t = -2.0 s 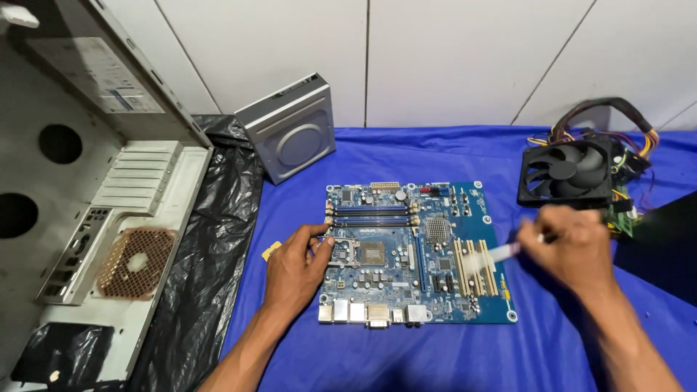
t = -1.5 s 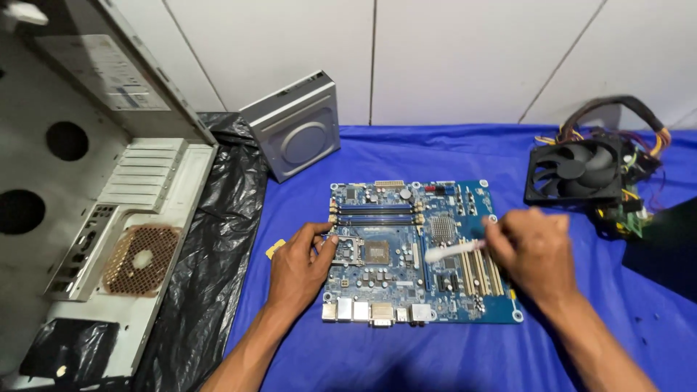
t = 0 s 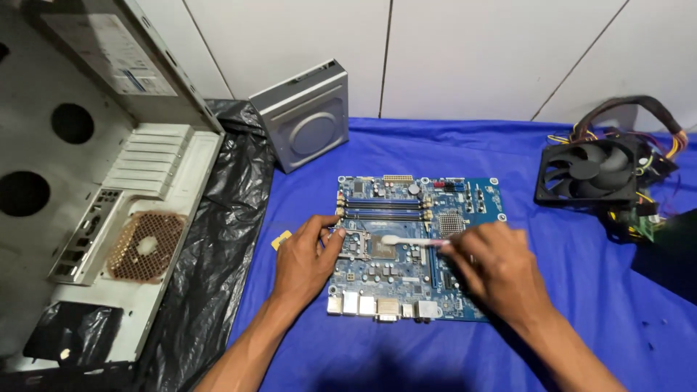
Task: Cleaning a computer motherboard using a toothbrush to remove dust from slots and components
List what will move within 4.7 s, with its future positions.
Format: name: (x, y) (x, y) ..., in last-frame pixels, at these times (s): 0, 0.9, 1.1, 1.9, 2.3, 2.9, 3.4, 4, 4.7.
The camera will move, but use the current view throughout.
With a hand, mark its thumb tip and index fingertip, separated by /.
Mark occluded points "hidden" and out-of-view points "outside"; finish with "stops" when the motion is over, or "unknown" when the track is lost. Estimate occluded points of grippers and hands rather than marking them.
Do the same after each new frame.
white and pink toothbrush: (433, 243) (434, 254) (433, 254) (465, 242) (479, 267) (500, 231) (493, 225) (489, 221) (475, 205)
right hand: (445, 254)/(456, 248) (456, 258)/(455, 253) (460, 261)/(462, 263) (490, 250)/(487, 244) (503, 266)/(501, 266) (508, 230)/(531, 234) (501, 227)/(526, 230) (498, 227)/(517, 229) (497, 225)/(493, 208)

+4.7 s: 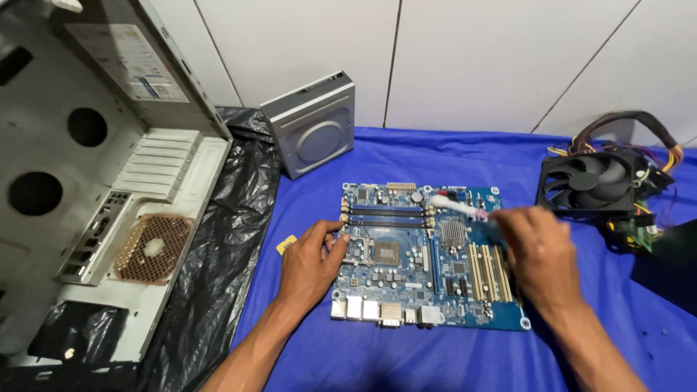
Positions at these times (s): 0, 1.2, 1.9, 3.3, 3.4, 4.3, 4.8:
white and pink toothbrush: (477, 212) (367, 230) (429, 245) (436, 225) (457, 216) (503, 229) (498, 227)
right hand: (499, 232)/(495, 216) (378, 245)/(383, 249) (439, 274)/(445, 272) (447, 237)/(440, 231) (479, 229)/(466, 215) (515, 225)/(529, 228) (510, 227)/(523, 232)

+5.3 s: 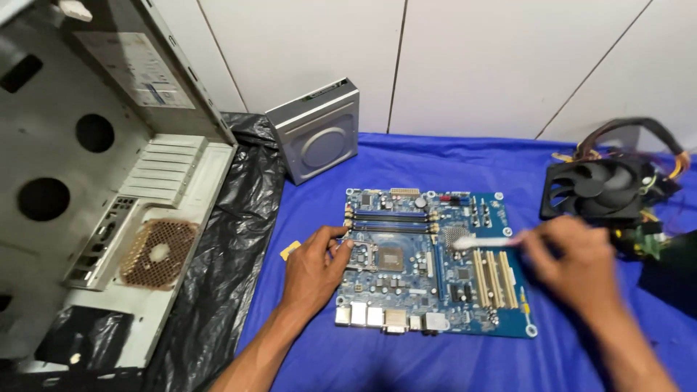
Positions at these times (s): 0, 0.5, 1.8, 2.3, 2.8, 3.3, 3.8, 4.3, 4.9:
white and pink toothbrush: (503, 242) (513, 226) (490, 238) (462, 264) (436, 256) (434, 252) (448, 251) (427, 254) (477, 278)
right hand: (522, 234)/(528, 246) (530, 227)/(538, 230) (505, 236)/(513, 240) (475, 264)/(478, 267) (450, 263)/(444, 252) (453, 265)/(447, 249) (468, 261)/(463, 253) (451, 270)/(436, 252) (506, 275)/(494, 275)

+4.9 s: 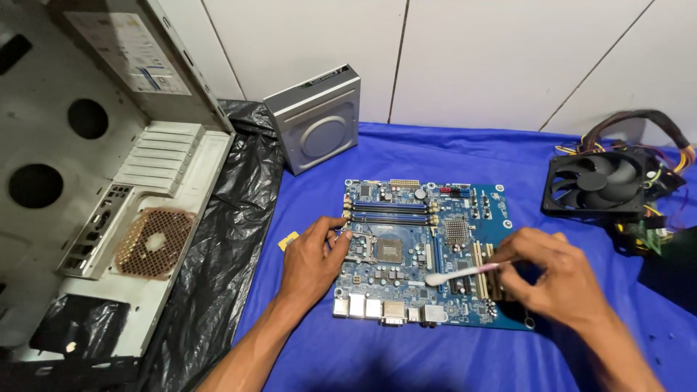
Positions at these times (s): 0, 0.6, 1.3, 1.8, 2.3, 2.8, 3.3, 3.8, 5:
white and pink toothbrush: (476, 270) (482, 264) (496, 237) (492, 240) (495, 234) (502, 229) (520, 241) (520, 263) (517, 266)
right hand: (505, 268)/(493, 268) (505, 260)/(502, 263) (525, 244)/(514, 237) (523, 247)/(513, 243) (528, 244)/(515, 236) (531, 241)/(518, 234) (535, 232)/(550, 241) (527, 240)/(550, 256) (533, 242)/(558, 263)

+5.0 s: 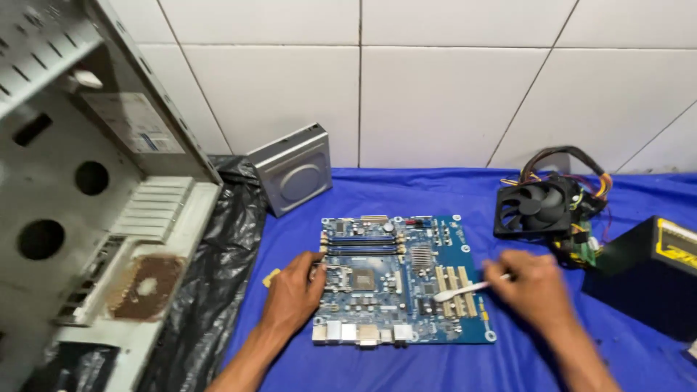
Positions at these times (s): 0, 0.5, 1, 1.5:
white and pink toothbrush: (477, 286) (488, 283) (497, 273) (487, 270)
right hand: (488, 264)/(510, 281) (504, 258)/(523, 276) (517, 247)/(531, 267) (496, 250)/(520, 272)

